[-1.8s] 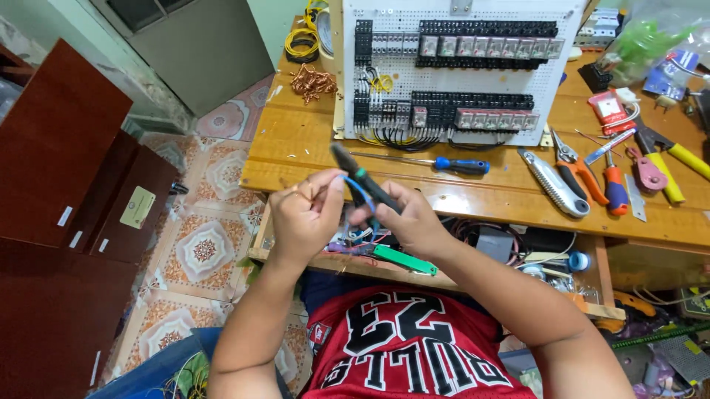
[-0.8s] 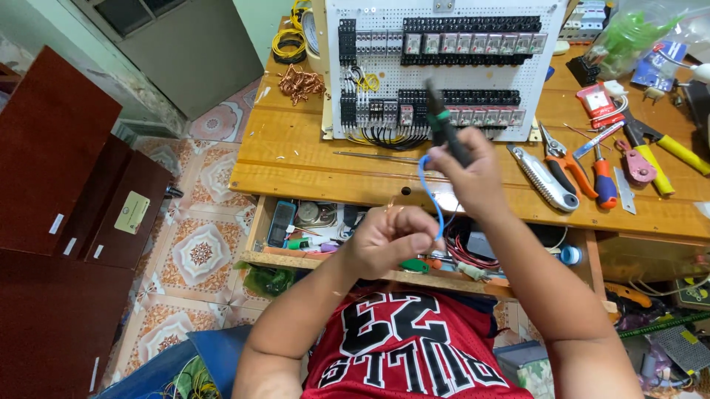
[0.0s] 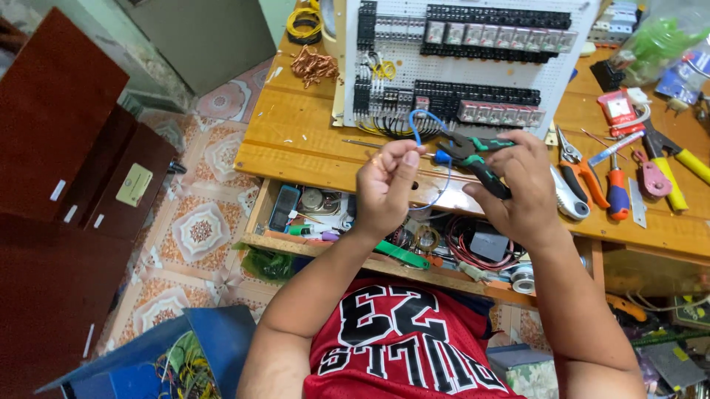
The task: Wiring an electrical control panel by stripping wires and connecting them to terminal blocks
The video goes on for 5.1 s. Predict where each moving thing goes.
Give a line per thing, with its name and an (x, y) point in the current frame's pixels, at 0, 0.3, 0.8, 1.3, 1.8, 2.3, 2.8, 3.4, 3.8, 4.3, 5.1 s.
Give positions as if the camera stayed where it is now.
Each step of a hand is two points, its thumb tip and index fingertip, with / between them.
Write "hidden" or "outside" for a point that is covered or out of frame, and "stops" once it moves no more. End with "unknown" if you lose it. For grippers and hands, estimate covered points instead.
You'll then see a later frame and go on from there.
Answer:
green and black cutting pliers: (475, 154) (470, 161) (476, 164) (471, 182) (465, 203) (480, 164) (473, 174) (600, 183) (446, 161) (340, 154) (406, 161)
blue insulated copper wire: (433, 119) (438, 116) (443, 117) (465, 148) (451, 165) (447, 131) (451, 133) (470, 162) (412, 165) (307, 208) (393, 239)
left hand: (414, 158)/(423, 150) (425, 156)/(435, 150) (435, 159)/(443, 154) (466, 165)/(456, 160) (464, 186)/(449, 183) (437, 151)/(449, 151) (442, 159)/(450, 156) (426, 178)/(436, 185) (376, 205)/(361, 220) (296, 284)/(272, 298) (379, 292)/(362, 290)
right hand: (462, 184)/(489, 177) (462, 187)/(487, 181) (467, 189)/(490, 182) (486, 189)/(481, 210) (493, 204)/(482, 233) (473, 190)/(487, 188) (467, 194)/(483, 194) (625, 201)/(585, 227) (450, 182)/(460, 187) (341, 171)/(354, 159) (406, 209)/(389, 185)

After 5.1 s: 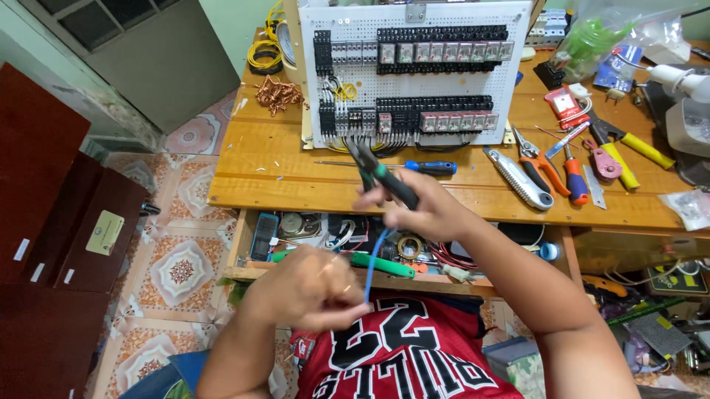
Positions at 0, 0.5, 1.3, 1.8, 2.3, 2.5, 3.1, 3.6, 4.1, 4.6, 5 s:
green and black cutting pliers: (377, 175) (473, 186) (435, 171) (425, 172) (428, 172) (430, 168) (445, 169) (432, 180) (439, 175) (428, 177) (427, 176)
blue insulated copper wire: (375, 253) (420, 188) (418, 186) (406, 170) (405, 178) (408, 190) (415, 212) (417, 221) (429, 204) (418, 191) (422, 203)
left hand: (369, 307)/(352, 307) (388, 182)/(385, 179) (415, 182)/(422, 181) (385, 178)/(405, 177) (392, 180)/(402, 195) (404, 194)/(418, 211) (387, 170)/(406, 161) (402, 176)/(406, 173) (416, 167)/(411, 168) (405, 172)/(404, 179) (417, 188)/(416, 197)
right hand: (384, 221)/(364, 200) (447, 207)/(453, 217) (419, 194)/(428, 205) (415, 190)/(418, 205) (415, 189)/(411, 202) (425, 187)/(412, 182) (447, 188)/(443, 192) (430, 198)/(440, 195) (437, 191)/(447, 192) (428, 190)/(438, 197) (429, 193)/(437, 199)

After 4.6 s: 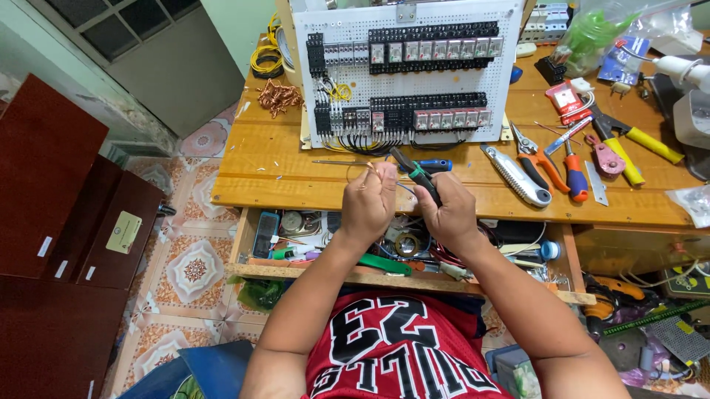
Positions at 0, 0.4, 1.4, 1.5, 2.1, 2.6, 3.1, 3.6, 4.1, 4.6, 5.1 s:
green and black cutting pliers: (417, 174) (417, 174) (309, 167) (292, 166) (307, 161) (382, 173) stops
blue insulated copper wire: (406, 188) (411, 200) (283, 219) (269, 215) (269, 233) (339, 212) (391, 212) (393, 193) (408, 206) (394, 182) (395, 183)
left hand: (393, 169)/(393, 177) (405, 185)/(406, 194) (217, 224)/(219, 211) (199, 228)/(199, 213) (197, 238)/(195, 225) (283, 204)/(285, 198) (353, 190)/(357, 187) (383, 190)/(383, 188) (404, 216)/(404, 216) (395, 191)/(400, 192) (398, 199)/(399, 196)
right hand: (419, 188)/(430, 194) (420, 190)/(430, 197) (314, 181)/(329, 175) (295, 182)/(311, 176) (308, 180)/(326, 169) (388, 188)/(404, 178) (398, 179)/(398, 172) (408, 191)/(402, 192) (409, 184)/(407, 182) (394, 198)/(398, 184) (402, 190)/(397, 187)

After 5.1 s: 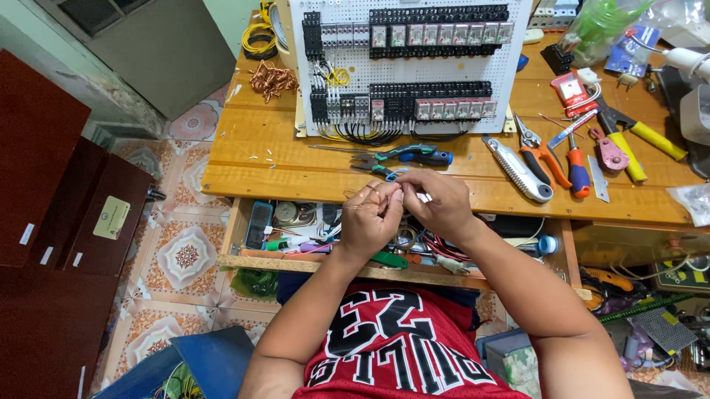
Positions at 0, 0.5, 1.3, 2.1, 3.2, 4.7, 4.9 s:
green and black cutting pliers: (382, 162) (382, 162) (389, 167) (388, 166) (421, 154) (407, 159) (396, 172)
blue insulated copper wire: (395, 174) (421, 229) (390, 176) (336, 198) (397, 166) (411, 199) (371, 146)
left hand: (398, 191)/(399, 188) (383, 188)/(391, 184) (355, 182)/(358, 185) (290, 234)/(293, 231) (357, 160)/(360, 162) (371, 141)/(391, 155) (367, 149)/(383, 171)
right hand: (403, 181)/(397, 179) (406, 168)/(402, 156) (392, 185)/(400, 168) (390, 188)/(397, 167) (421, 161)/(434, 171) (414, 163)/(423, 180) (408, 168)/(415, 196)

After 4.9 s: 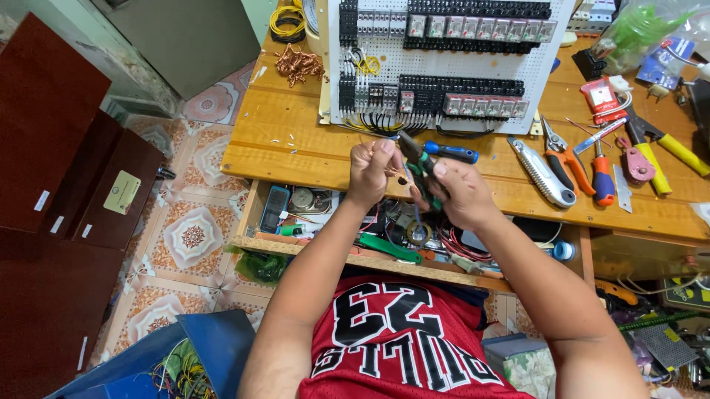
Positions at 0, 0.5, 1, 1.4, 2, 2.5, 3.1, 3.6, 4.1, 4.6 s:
green and black cutting pliers: (420, 167) (417, 166) (414, 165) (493, 111) (354, 143) (327, 152) (393, 155) (412, 168) stops
blue insulated copper wire: (396, 140) (386, 124) (381, 133) (447, 176) (323, 178) (298, 195) (319, 201) (392, 190) (411, 175) (426, 164)
left hand: (392, 142)/(405, 166) (393, 148)/(394, 177) (396, 154)/(386, 182) (407, 197)/(403, 206) (275, 222)/(271, 222) (226, 224)/(227, 213) (233, 217)/(233, 216) (347, 195)/(346, 193) (423, 224)/(427, 218) (392, 201)/(397, 202)
right hand: (433, 163)/(437, 193) (432, 165)/(435, 192) (425, 161)/(430, 186) (494, 114)/(490, 149) (357, 155)/(371, 153) (325, 164)/(340, 155) (393, 170)/(410, 164) (410, 182)/(429, 176) (414, 205)/(400, 170) (439, 170)/(437, 164)

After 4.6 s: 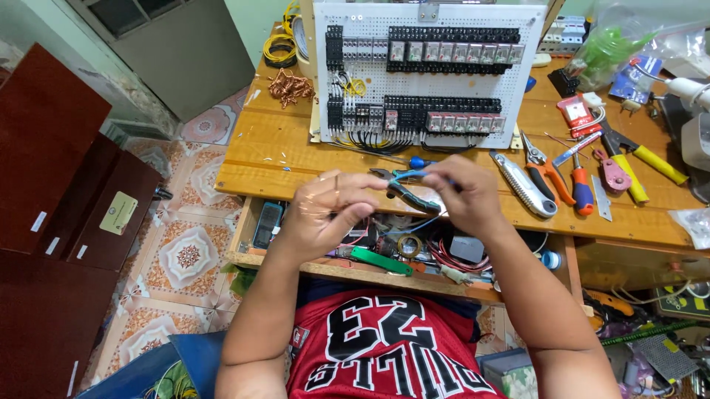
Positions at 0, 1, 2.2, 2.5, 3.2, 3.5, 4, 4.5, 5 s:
green and black cutting pliers: (404, 184) (404, 184) (404, 184) (404, 184) (404, 184) (404, 184) (399, 182) (401, 181) (414, 167)
blue insulated copper wire: (410, 174) (444, 148) (346, 204) (362, 211) (357, 242) (353, 232) (364, 219) (346, 206) (361, 150)
left hand: (373, 207)/(379, 208) (156, 239)/(162, 253) (329, 230)/(323, 195) (353, 238)/(358, 234) (355, 257)/(360, 259) (356, 235)/(359, 238) (328, 216)/(333, 223) (296, 189)/(308, 195) (335, 156)/(342, 151)
right hand: (422, 179)/(420, 174) (482, 134)/(480, 137) (360, 200)/(357, 194) (378, 201)/(375, 198) (355, 231)/(358, 230) (344, 229)/(340, 222) (408, 186)/(415, 175) (408, 192)/(420, 182) (421, 182)/(439, 185)

